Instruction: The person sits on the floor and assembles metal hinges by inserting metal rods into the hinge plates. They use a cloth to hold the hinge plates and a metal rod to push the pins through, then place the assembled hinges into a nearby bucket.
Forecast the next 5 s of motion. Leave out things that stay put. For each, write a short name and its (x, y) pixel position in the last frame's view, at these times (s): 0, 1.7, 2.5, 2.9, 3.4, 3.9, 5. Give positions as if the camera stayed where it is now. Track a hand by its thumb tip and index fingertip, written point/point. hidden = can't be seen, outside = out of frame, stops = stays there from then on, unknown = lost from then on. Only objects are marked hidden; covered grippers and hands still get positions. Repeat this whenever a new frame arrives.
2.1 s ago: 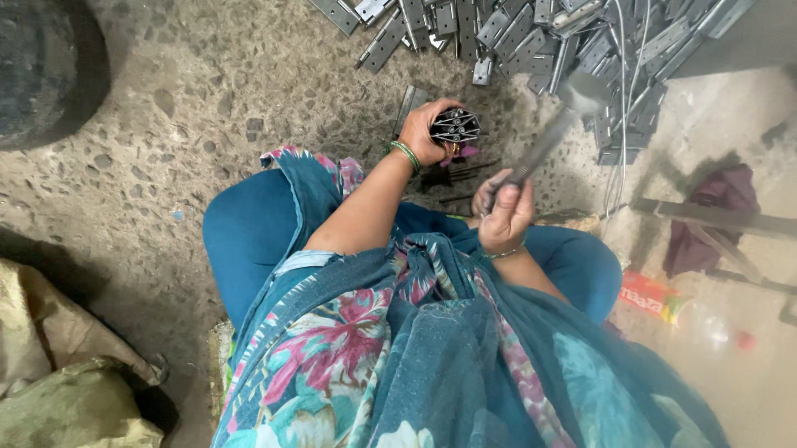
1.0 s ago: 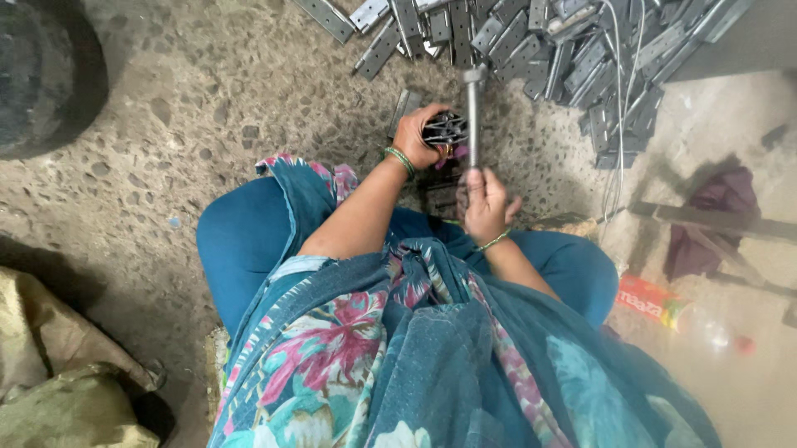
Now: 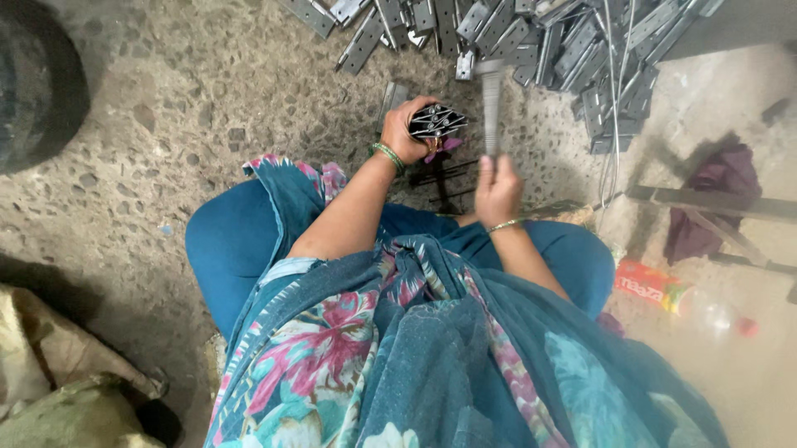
metal hammer rod: (491, 118) (468, 110) (505, 83) (488, 117) (468, 129) (468, 129) (477, 117)
bundle of metal hinges: (436, 122) (416, 98) hidden hidden hidden hidden hidden
single metal hinge: hidden (583, 112) (583, 112) (583, 112) (576, 115) hidden (395, 109)
left hand: (433, 135)/(437, 103) (432, 107)/(421, 81) unknown
right hand: (496, 160)/(495, 167) (476, 144)/(471, 158) (520, 110)/(493, 124) (503, 137)/(490, 154) (549, 111)/(566, 107) (581, 102)/(625, 128) (465, 157)/(487, 139)

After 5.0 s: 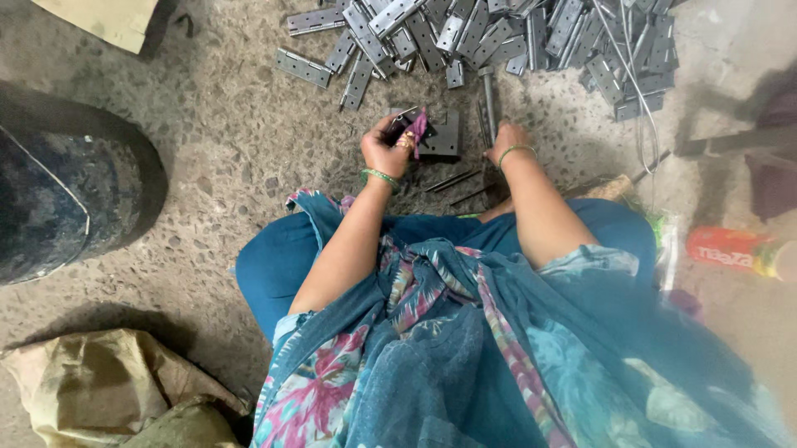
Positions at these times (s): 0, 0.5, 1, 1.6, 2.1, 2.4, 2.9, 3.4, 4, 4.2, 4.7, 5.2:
metal hammer rod: (489, 109) (492, 101) (431, 136) (423, 131) (440, 119) (443, 110) (437, 121) (463, 102) (519, 94) (521, 95) (524, 93) (547, 126)
single metal hinge: (401, 123) (427, 123) (420, 139) (407, 141) (439, 121) (446, 117) (441, 120) (420, 132) (380, 116) (329, 107) hidden hidden
left hand: (415, 130)/(409, 112) (424, 137)/(420, 111) (425, 144)/(421, 118) (416, 146)/(409, 121) (430, 133)/(428, 107) (433, 132)/(432, 111) (431, 131)/(431, 109) (422, 136)/(418, 114) (379, 117)/(374, 112) (321, 115)/(320, 113) outside (299, 161)/(321, 158)
right hand: (484, 151)/(504, 128) (486, 117)/(497, 118) (450, 162)/(462, 161) (438, 157)/(437, 174) (466, 145)/(462, 162) (471, 146)/(469, 148) (465, 138)/(467, 149) (474, 131)/(479, 147) (512, 117)/(520, 111) (506, 118)/(517, 107) (509, 110)/(520, 87) (533, 132)/(550, 103)

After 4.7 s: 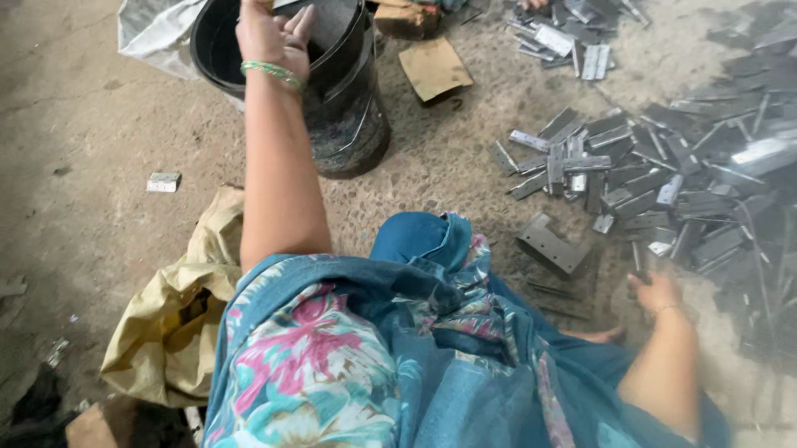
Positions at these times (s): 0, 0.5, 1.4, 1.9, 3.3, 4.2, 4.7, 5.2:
metal hammer rod: (638, 259) (641, 277) (636, 291) stops
bent wire hook: (753, 249) (753, 249) (753, 249) (743, 293) (641, 272) (697, 321) (701, 317) (692, 295)
left hand: outside (448, 167)/(461, 175) (513, 278)/(517, 268) (482, 228)/(491, 214) (489, 221)/(497, 213) (647, 298)/(663, 285) (688, 287)/(691, 284) (668, 258)/(681, 248)
right hand: (617, 268)/(638, 261) (628, 285)/(658, 278) (607, 312)/(621, 312) (687, 322)/(706, 326) (647, 257)/(652, 254) (732, 305)/(739, 305) (731, 313)/(751, 316) (738, 312)/(790, 300)

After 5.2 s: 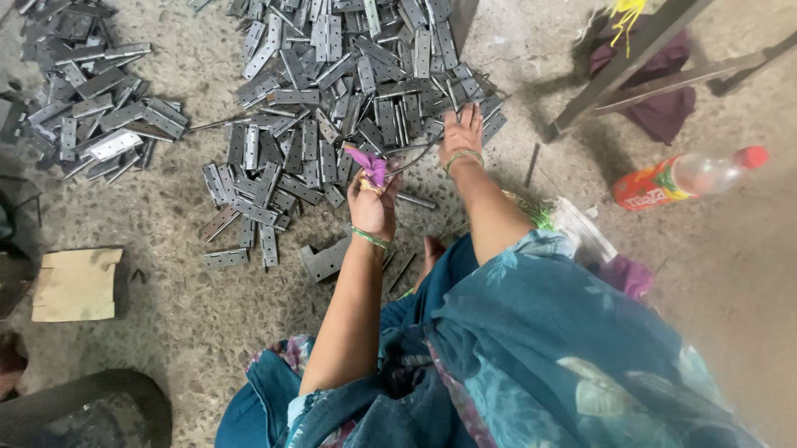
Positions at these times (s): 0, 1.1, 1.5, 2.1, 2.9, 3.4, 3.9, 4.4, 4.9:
bent wire hook: (426, 147) (304, 267) (364, 219) (348, 180) (293, 223) (381, 121) (308, 185) (258, 228) (252, 251)
heap of loose metal hinges: (342, 87) (336, 117) (346, 129) (344, 116) (334, 117) (326, 104) (326, 111) (328, 118) (312, 133)
left hand: (379, 176)/(374, 158) (244, 340)/(234, 319) (292, 262)/(294, 244) (304, 216)/(292, 214) (206, 310)/(221, 306) (372, 178)/(353, 174) (306, 242)/(294, 240) (195, 345)/(221, 350) (240, 303)/(257, 297)
right hand: (445, 139)/(447, 99) (337, 226)/(322, 204) (423, 158)/(412, 137) (381, 171)/(392, 142) (354, 179)/(335, 146) (401, 110)/(396, 83) (344, 170)/(333, 133) (301, 198)/(280, 171) (378, 168)/(398, 134)

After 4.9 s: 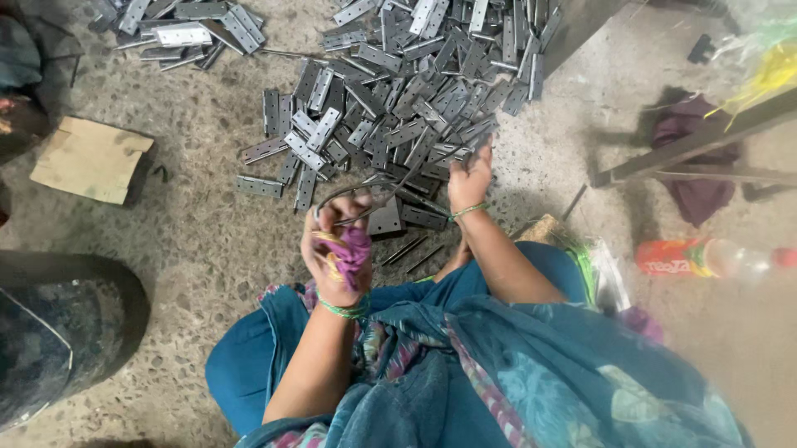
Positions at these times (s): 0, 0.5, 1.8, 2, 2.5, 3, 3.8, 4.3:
bent wire hook: (405, 180) (420, 146) (445, 141) (471, 163) (405, 33) (383, 17) (482, 120) (419, 15)
heap of loose metal hinges: (405, 100) (385, 84) (377, 93) (374, 91) (366, 81) (365, 78) (364, 92) (367, 88)
left hand: (323, 231)/(332, 232) (388, 303)/(370, 254) (325, 228)/(315, 215) (320, 234)/(309, 221) (324, 220)/(316, 207) (325, 208)/(318, 197) (320, 226)/(310, 215) (321, 215)/(316, 203)
right hand: (451, 156)/(483, 131) (414, 166)/(407, 160) (471, 189)/(468, 159) (504, 200)/(492, 174) (433, 68)/(423, 40) (405, 46)/(394, 18) (511, 164)/(504, 140) (440, 47)/(436, 19)

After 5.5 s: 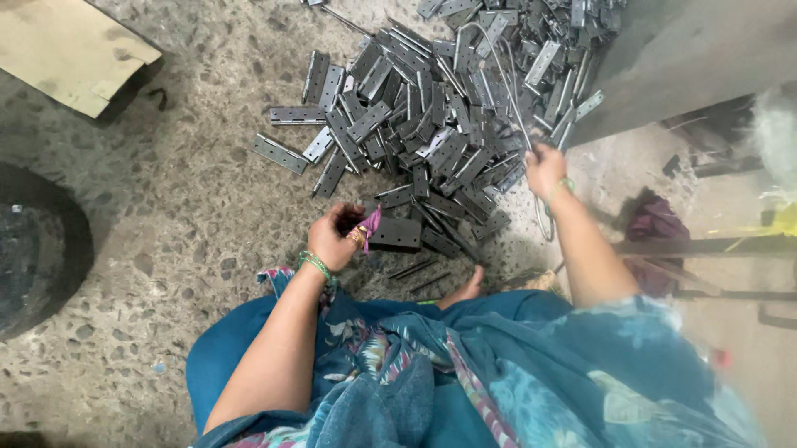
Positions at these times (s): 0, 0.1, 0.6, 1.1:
bent wire hook: (517, 118) (500, 95) (468, 120) (448, 208)
left hand: (366, 227)/(361, 211) (362, 224)/(358, 209) (367, 211)/(360, 198) (358, 229)/(349, 215)
right hand: (527, 150)/(529, 140) (507, 122)/(509, 113) (472, 154)/(475, 131) (470, 250)/(468, 226)

